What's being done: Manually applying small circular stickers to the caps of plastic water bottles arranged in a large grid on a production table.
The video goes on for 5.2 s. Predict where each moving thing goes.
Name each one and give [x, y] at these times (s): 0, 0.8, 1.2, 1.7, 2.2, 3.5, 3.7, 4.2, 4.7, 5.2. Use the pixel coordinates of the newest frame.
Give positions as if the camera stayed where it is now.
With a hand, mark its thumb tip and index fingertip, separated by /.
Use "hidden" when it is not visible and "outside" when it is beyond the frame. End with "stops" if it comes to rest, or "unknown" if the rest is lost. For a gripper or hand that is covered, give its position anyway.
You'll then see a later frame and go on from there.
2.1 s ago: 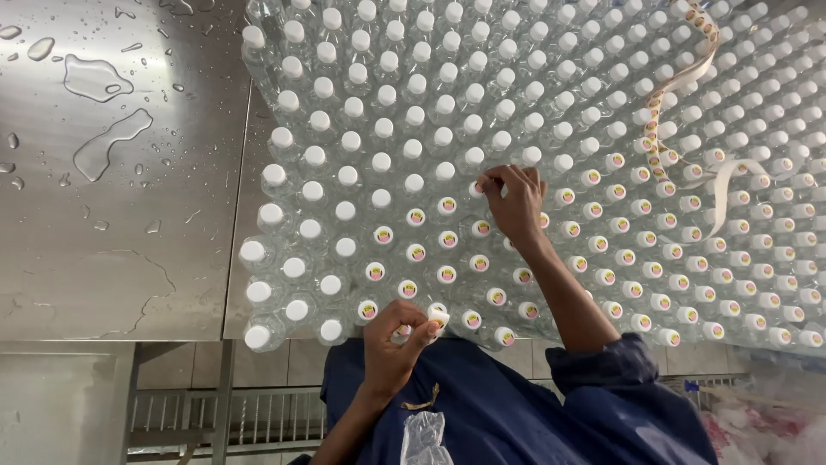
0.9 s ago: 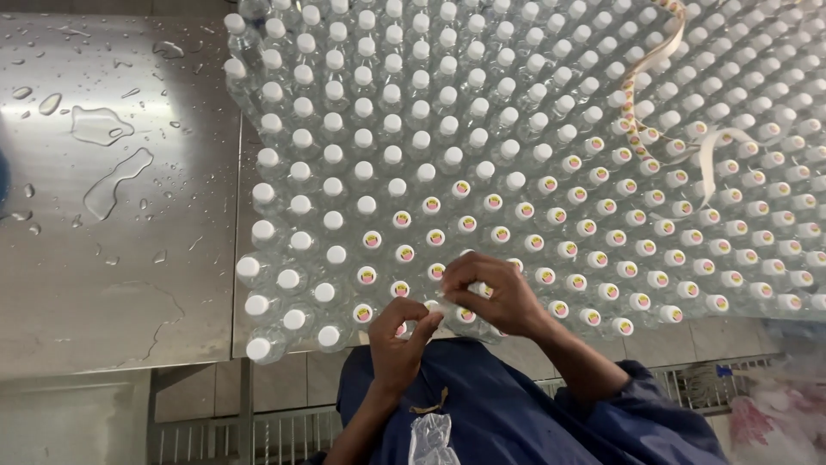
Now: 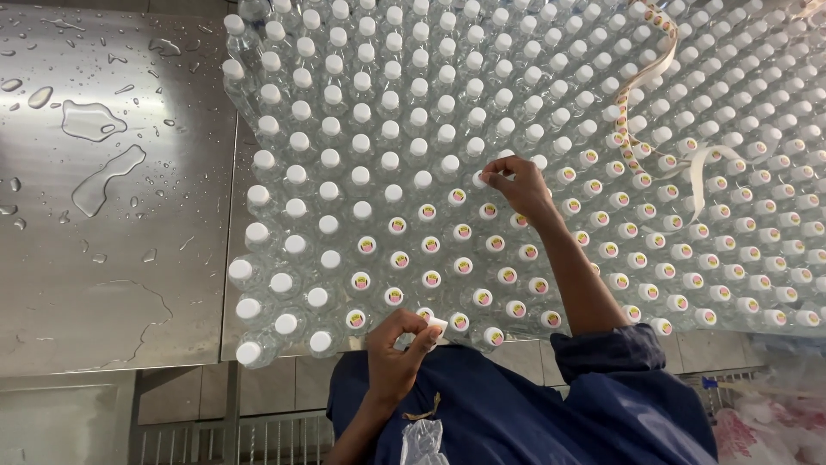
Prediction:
white sticker backing strip: [436, 327] [434, 326] [435, 328] [442, 333] [431, 318] [455, 330] [453, 328] [451, 329] [438, 327] [431, 326]
round pink and yellow sticker: hidden hidden hidden hidden [441, 320] [514, 188] stops
left hand: [436, 328]/[428, 338] [434, 326]/[425, 340] [434, 328]/[425, 342] [442, 333]/[431, 349] [442, 324]/[429, 330] [456, 329]/[445, 342] [453, 327]/[443, 339] [451, 328]/[439, 340] [442, 318]/[427, 337] [435, 327]/[422, 319]
right hand: [483, 176]/[484, 179] [483, 177]/[484, 179] [478, 173]/[484, 173] [485, 161]/[484, 168] [443, 324]/[438, 312] [513, 187]/[515, 188] [512, 186]/[515, 187] [507, 189]/[517, 168] [468, 273]/[467, 260] [438, 326]/[433, 314]

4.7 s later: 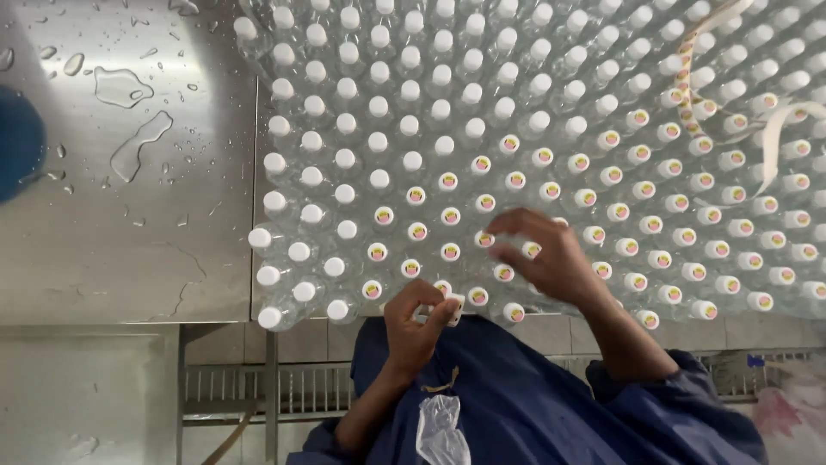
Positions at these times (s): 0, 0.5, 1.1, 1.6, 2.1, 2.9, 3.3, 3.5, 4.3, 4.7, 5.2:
white sticker backing strip: [454, 305] [447, 303] [430, 387] [406, 401] [399, 399] [338, 360] [339, 357] [338, 356] [340, 352] [343, 351] [328, 350]
round pink and yellow sticker: hidden [455, 300] [379, 318] [340, 314] stops
round pink and yellow sticker: hidden hidden hidden hidden hidden hidden [339, 350] [331, 348] [329, 271] stops
left hand: [459, 296]/[443, 314] [451, 305]/[439, 295] [434, 384]/[422, 391] [407, 402]/[399, 407] [399, 400]/[391, 403] [338, 353]/[340, 368] [335, 351]/[336, 346] [333, 351]/[338, 357] [338, 344]/[339, 356] [343, 343]/[343, 357] [328, 345]/[329, 356]
right hand: [488, 250]/[488, 236] [453, 305]/[449, 292] [380, 321]/[379, 320] [340, 317]/[344, 314] [337, 314]/[340, 310] [342, 362]/[333, 345] [344, 353]/[340, 343] [334, 348]/[332, 338] [333, 269]/[334, 267] [338, 248]/[337, 245] [332, 342]/[327, 338]

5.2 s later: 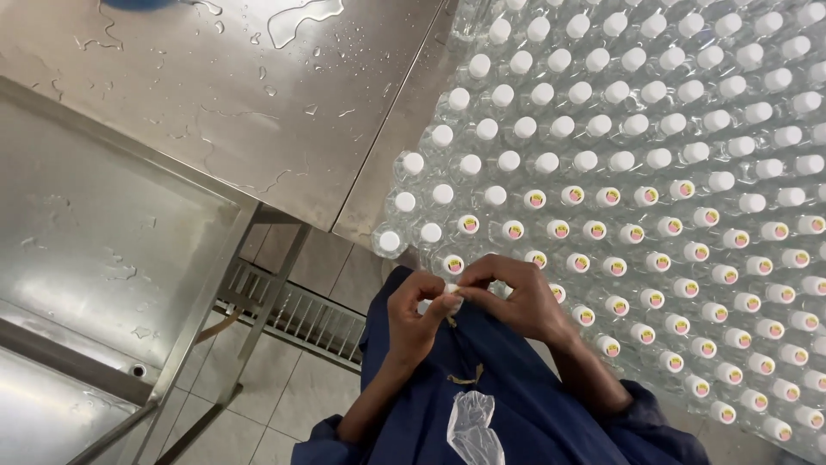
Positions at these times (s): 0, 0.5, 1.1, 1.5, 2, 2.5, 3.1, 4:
white sticker backing strip: [452, 294] [439, 295] [435, 294] [441, 294] [436, 283] [446, 300] [460, 327] [438, 350]
round pink and yellow sticker: [456, 289] [444, 264] [427, 233] stops
round pink and yellow sticker: hidden hidden hidden hidden hidden [492, 291] [479, 241] [373, 244]
left hand: [456, 290]/[443, 300] [447, 293]/[435, 303] [441, 289]/[429, 303] [445, 289]/[435, 303] [432, 282]/[428, 287] [427, 279]/[418, 294] [462, 323]/[448, 324] [443, 347]/[436, 350]
right hand: [462, 289]/[458, 283] [444, 264]/[442, 256] [433, 230]/[436, 231] [425, 237]/[435, 211] [447, 273]/[444, 261] [477, 291]/[469, 277] [478, 241]/[474, 241] [385, 243]/[388, 241]

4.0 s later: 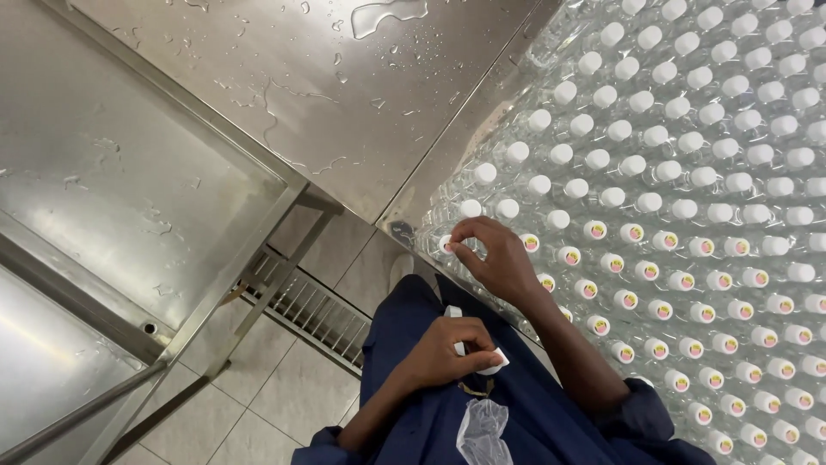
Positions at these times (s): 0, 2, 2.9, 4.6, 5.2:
white sticker backing strip: [494, 360] [512, 303] [570, 369] hidden hidden
round pink and yellow sticker: hidden [600, 323] [620, 240] [590, 232] [590, 232]
left hand: [503, 358]/[491, 360] [489, 298]/[495, 287] [576, 365]/[559, 365] unknown
right hand: [452, 246]/[454, 244] [571, 325]/[565, 302] [601, 238]/[600, 234] [594, 217]/[582, 216] [616, 349]/[601, 331]

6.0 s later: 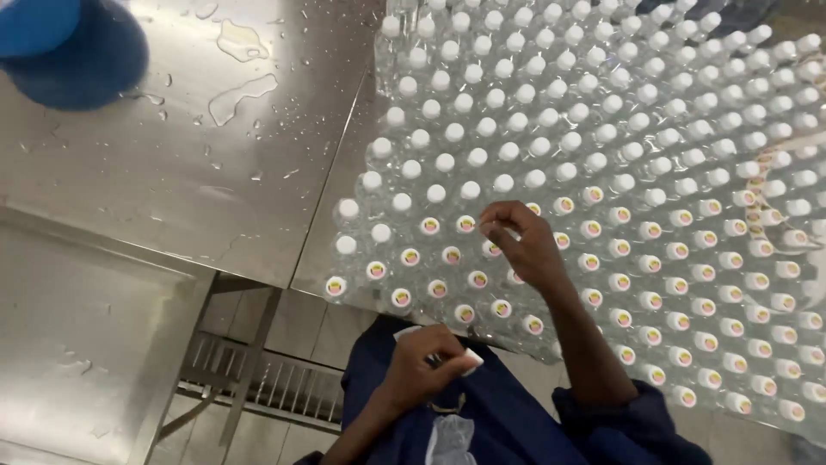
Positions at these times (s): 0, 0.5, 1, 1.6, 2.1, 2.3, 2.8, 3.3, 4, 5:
white sticker backing strip: [471, 360] [459, 358] [461, 356] [430, 312] [444, 309] [429, 314] [445, 363] [437, 355] [411, 327] [451, 335]
round pink and yellow sticker: [484, 226] [439, 195] stops
round pink and yellow sticker: hidden hidden hidden hidden [447, 306] [435, 309] [378, 237] stops
left hand: [477, 357]/[462, 364] [464, 355]/[451, 362] [466, 353]/[452, 358] [432, 304]/[420, 321] [447, 310]/[444, 311] [436, 308]/[434, 313] [452, 365]/[433, 371] [440, 356]/[426, 366] [413, 319]/[401, 339] [453, 322]/[445, 333]
right hand: [485, 225]/[485, 223] [442, 195]/[445, 196] [439, 194]/[441, 193] [442, 214]/[441, 205] [451, 309]/[441, 297] [442, 313]/[433, 304] [380, 235]/[387, 237] [380, 233]/[385, 233] [395, 236]/[388, 230] [466, 265]/[468, 264]

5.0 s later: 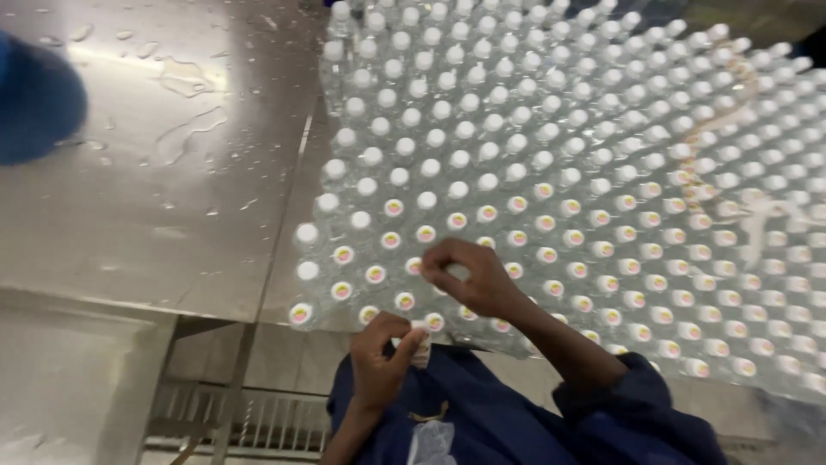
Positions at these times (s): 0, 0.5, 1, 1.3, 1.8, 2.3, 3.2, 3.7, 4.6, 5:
white sticker backing strip: [421, 342] [425, 347] [426, 344] [426, 344] [414, 334] [438, 308] [446, 311] [451, 311] [453, 314] [436, 309]
round pink and yellow sticker: [421, 267] [430, 202] stops
round pink and yellow sticker: hidden hidden hidden hidden hidden hidden [451, 307] [471, 201] [459, 190] [457, 190]
left hand: [420, 329]/[415, 341] [424, 337]/[417, 351] [423, 335]/[418, 345] [429, 332]/[404, 349] [410, 325]/[408, 336] [441, 314]/[431, 313] [446, 304]/[448, 306] [454, 309]/[444, 321] [455, 313]/[444, 326] [434, 302]/[426, 320]
right hand: [427, 273]/[429, 271] [428, 201]/[433, 202] [430, 202]/[430, 203] [425, 201]/[426, 184] [425, 216]/[415, 216] [450, 306]/[442, 290] [453, 310]/[451, 304] [472, 200]/[472, 199] [456, 190]/[462, 163] [459, 199]/[456, 195]

